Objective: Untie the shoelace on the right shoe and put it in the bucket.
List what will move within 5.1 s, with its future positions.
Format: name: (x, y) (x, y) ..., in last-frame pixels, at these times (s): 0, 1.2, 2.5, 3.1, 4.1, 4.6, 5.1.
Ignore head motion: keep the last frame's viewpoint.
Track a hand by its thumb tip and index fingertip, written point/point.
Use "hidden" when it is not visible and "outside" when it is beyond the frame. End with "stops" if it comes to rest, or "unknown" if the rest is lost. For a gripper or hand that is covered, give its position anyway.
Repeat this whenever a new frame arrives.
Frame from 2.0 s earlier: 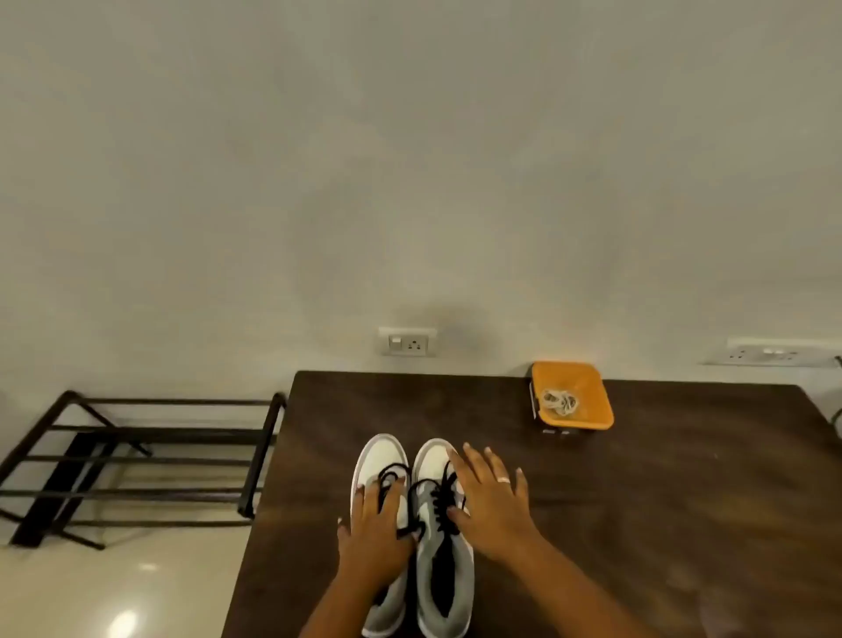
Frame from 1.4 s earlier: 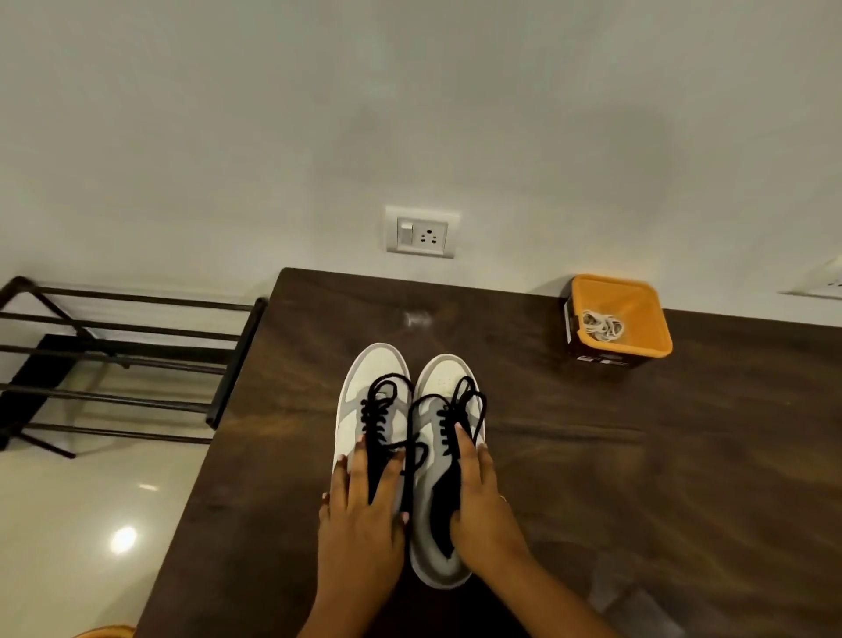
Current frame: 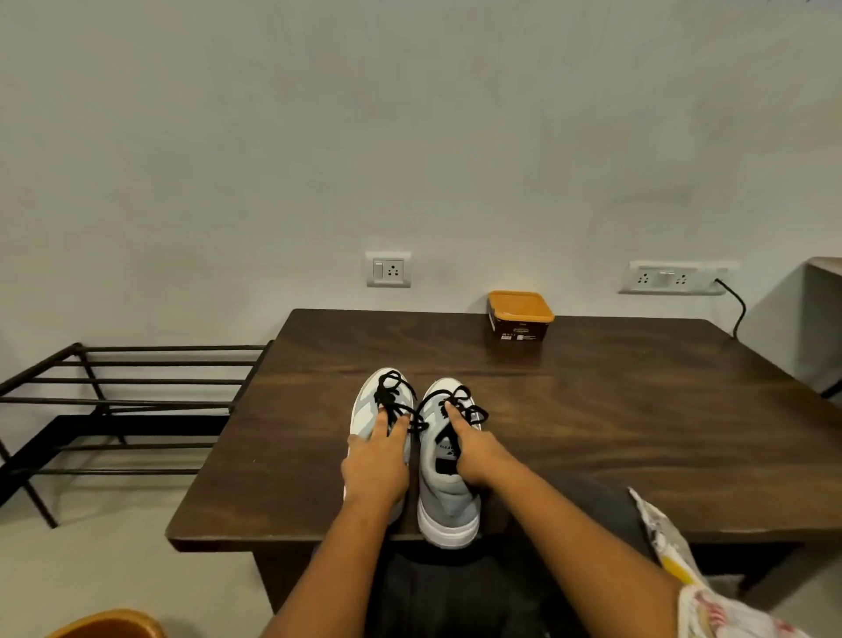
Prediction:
grey and white sneaker: (450, 463) (443, 430) (444, 427) (445, 427) (442, 424) (436, 428) (439, 430)
grey and white sneaker: (378, 447) (355, 406) stops
black shoelace: (453, 409) (436, 395) (451, 384) (447, 386) (455, 378) (456, 391) (449, 392)
left hand: (402, 454)/(404, 410) (427, 394)/(416, 381) (440, 406)/(443, 370) (441, 402)/(437, 359) (431, 400)/(444, 366) (428, 391)/(435, 378) (434, 392)/(438, 378)
right hand: (467, 461)/(446, 399) (453, 406)/(439, 374) (498, 354)/(489, 362) (448, 373)/(451, 380) (478, 338)/(477, 330) (496, 367)/(488, 349) (469, 361)/(457, 364)

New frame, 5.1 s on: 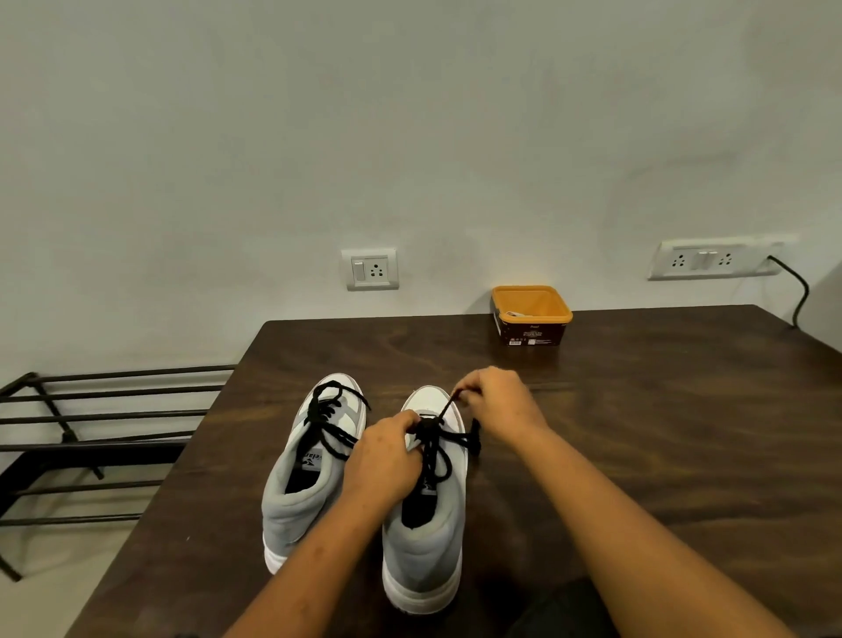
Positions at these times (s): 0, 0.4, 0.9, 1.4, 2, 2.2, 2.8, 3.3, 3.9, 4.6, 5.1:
black shoelace: (441, 433) (456, 434) (460, 439) (458, 433) (428, 428) (431, 431) (430, 423) (460, 417) (446, 440) (432, 419) (426, 412)
left hand: (419, 438)/(425, 416) (419, 441)/(426, 421) (426, 438)/(430, 417) (429, 438)/(437, 437) (362, 344)/(370, 335) (426, 407)/(406, 373) (384, 369)/(397, 368) (433, 438)/(438, 424) (418, 424)/(418, 419) (415, 388)/(403, 371) (363, 371)/(345, 321)
right hand: (465, 390)/(450, 394) (512, 410)/(485, 386) (458, 399)/(451, 405) (473, 412)/(449, 401) (433, 423)/(426, 415) (436, 408)/(431, 410) (427, 448)/(420, 437) (512, 363)/(499, 351) (435, 436)/(421, 424) (433, 414)/(420, 416) (547, 385)/(531, 369)

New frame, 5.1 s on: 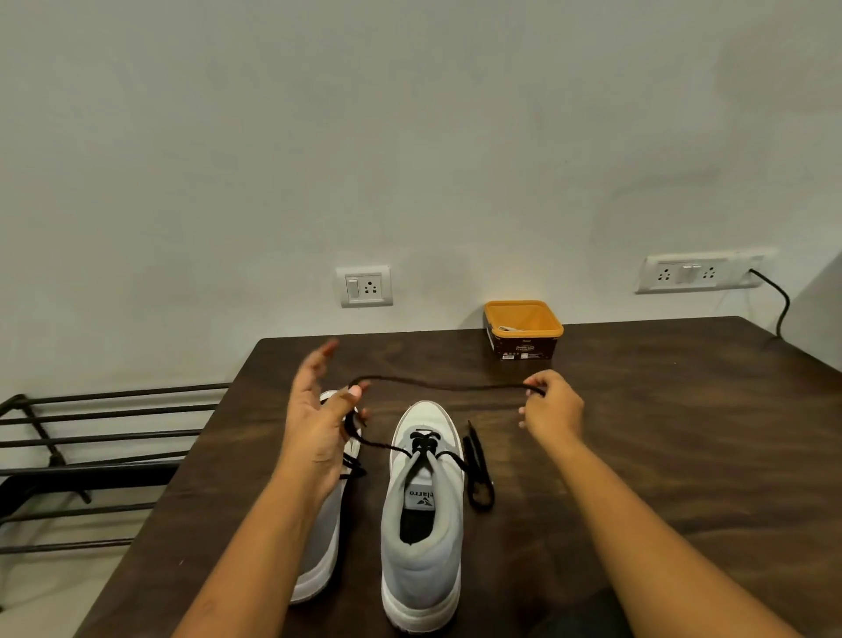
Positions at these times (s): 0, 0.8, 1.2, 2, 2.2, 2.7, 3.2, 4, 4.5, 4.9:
grey and white sneaker: (422, 516) (426, 516) (427, 517) (433, 515) (429, 515) (441, 514) stops
black shoelace: (421, 428) (423, 452) (429, 454) (432, 456) (423, 450) (413, 440) (419, 446) (414, 437) (440, 455) (407, 438)
left hand: (358, 388)/(340, 339) (395, 494)/(395, 456) (419, 457)/(423, 431) (413, 460)/(434, 446) (397, 468)/(418, 453) (384, 417)/(415, 419) (416, 418)/(424, 428) (374, 389)/(381, 398) (439, 445)/(435, 431) (360, 387)/(363, 384)
right hand: (539, 398)/(524, 383) (439, 453)/(429, 448) (426, 481)/(440, 457) (438, 456)/(446, 459) (442, 459)/(450, 461) (444, 453)/(452, 459) (455, 450)/(464, 457) stops

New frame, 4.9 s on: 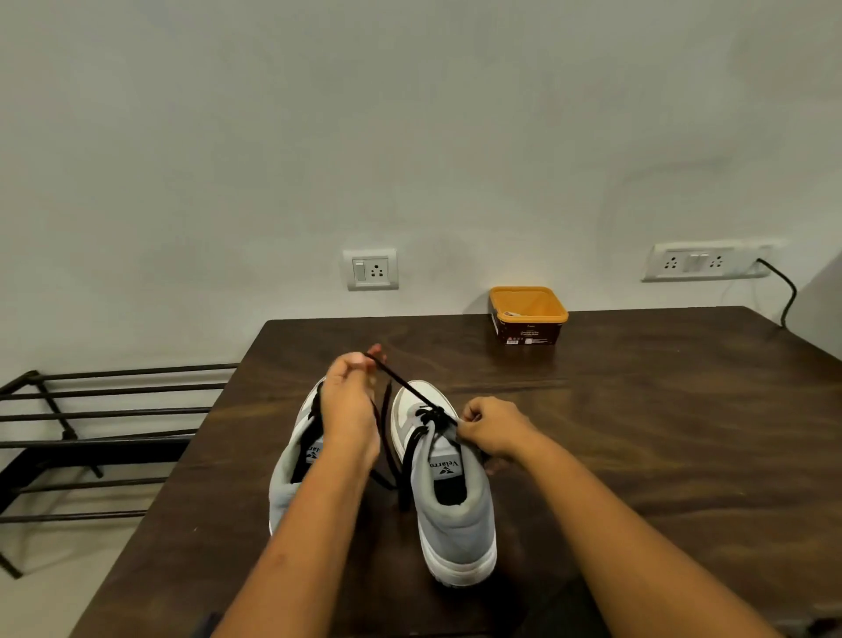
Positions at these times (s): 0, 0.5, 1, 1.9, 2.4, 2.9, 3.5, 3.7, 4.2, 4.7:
black shoelace: (414, 414) (419, 430) (431, 425) (427, 423) (457, 415) (432, 428) (467, 415) (458, 417) (445, 418) (478, 419)
left hand: (369, 364)/(373, 361) (389, 434)/(398, 434) (429, 433)/(420, 432) (418, 421)/(421, 420) (425, 423)/(426, 420) (423, 423)/(420, 432) (423, 424)/(423, 418) (423, 423)/(423, 418) (422, 422)/(420, 418) (419, 426)/(422, 427)
right hand: (454, 427)/(463, 431) (453, 424)/(438, 411) (435, 431)/(433, 426) (429, 418)/(433, 417) (516, 385)/(513, 393) (431, 432)/(412, 400) (527, 367)/(525, 370) (486, 390)/(467, 361) (445, 397)/(449, 402) (529, 371)/(531, 364)

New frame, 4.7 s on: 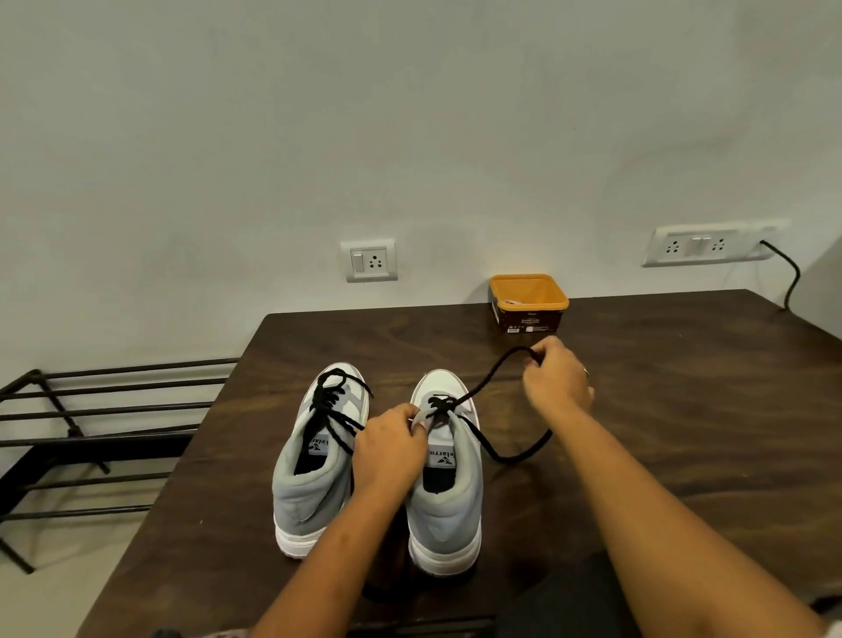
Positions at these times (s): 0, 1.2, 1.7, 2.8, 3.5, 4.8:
black shoelace: (479, 406) (501, 428) (496, 421) (437, 413) (423, 408) (430, 407)
left hand: (419, 415)/(423, 416) (431, 419)/(430, 407) (431, 411)/(424, 410) (426, 411)/(424, 406) (429, 405)/(419, 403) (419, 392)/(434, 404)
right hand: (529, 358)/(531, 351) (445, 453)/(442, 420) (438, 421)/(434, 407) (452, 424)/(444, 410) stops

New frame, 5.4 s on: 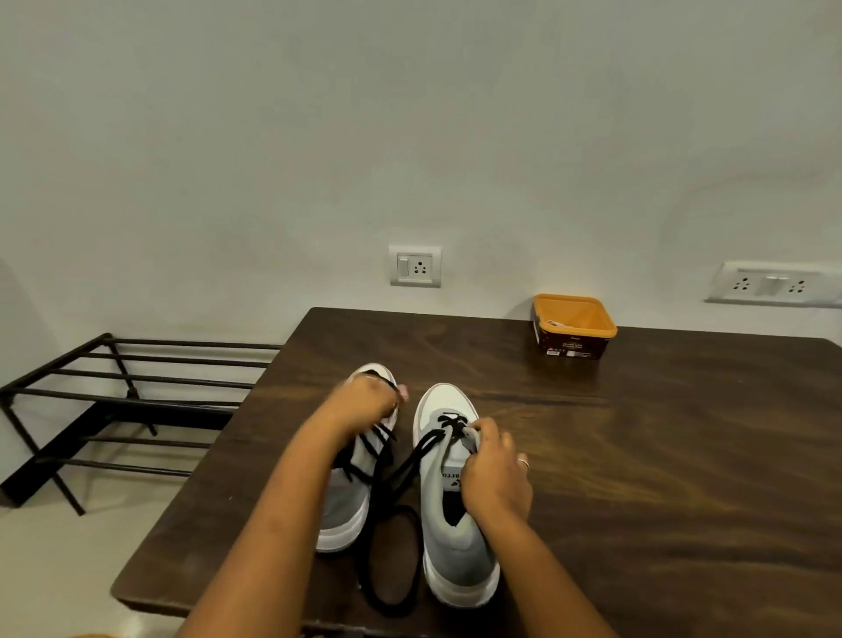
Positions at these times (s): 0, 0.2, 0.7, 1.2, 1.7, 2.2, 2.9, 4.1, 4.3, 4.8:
black shoelace: (404, 474) (443, 432) (445, 427) (464, 425) (447, 426) (458, 428) (492, 423) (500, 430) (498, 429) (482, 416)
left hand: (403, 389)/(393, 416) (430, 451)/(422, 447) (439, 428)/(445, 419) (444, 462)/(449, 445) (438, 450)/(444, 437) (439, 448)/(444, 436) (436, 444)/(441, 433) (441, 437)/(444, 434) (443, 451)/(450, 430) (461, 466)/(457, 449)
right hand: (483, 449)/(472, 423) (481, 442)/(462, 415) (453, 427)/(448, 416) (506, 422)/(495, 410) (449, 417)/(448, 425) (460, 402)/(456, 412) (553, 390)/(554, 393) (564, 382)/(560, 386) (534, 381)/(523, 373) (468, 417)/(491, 389)

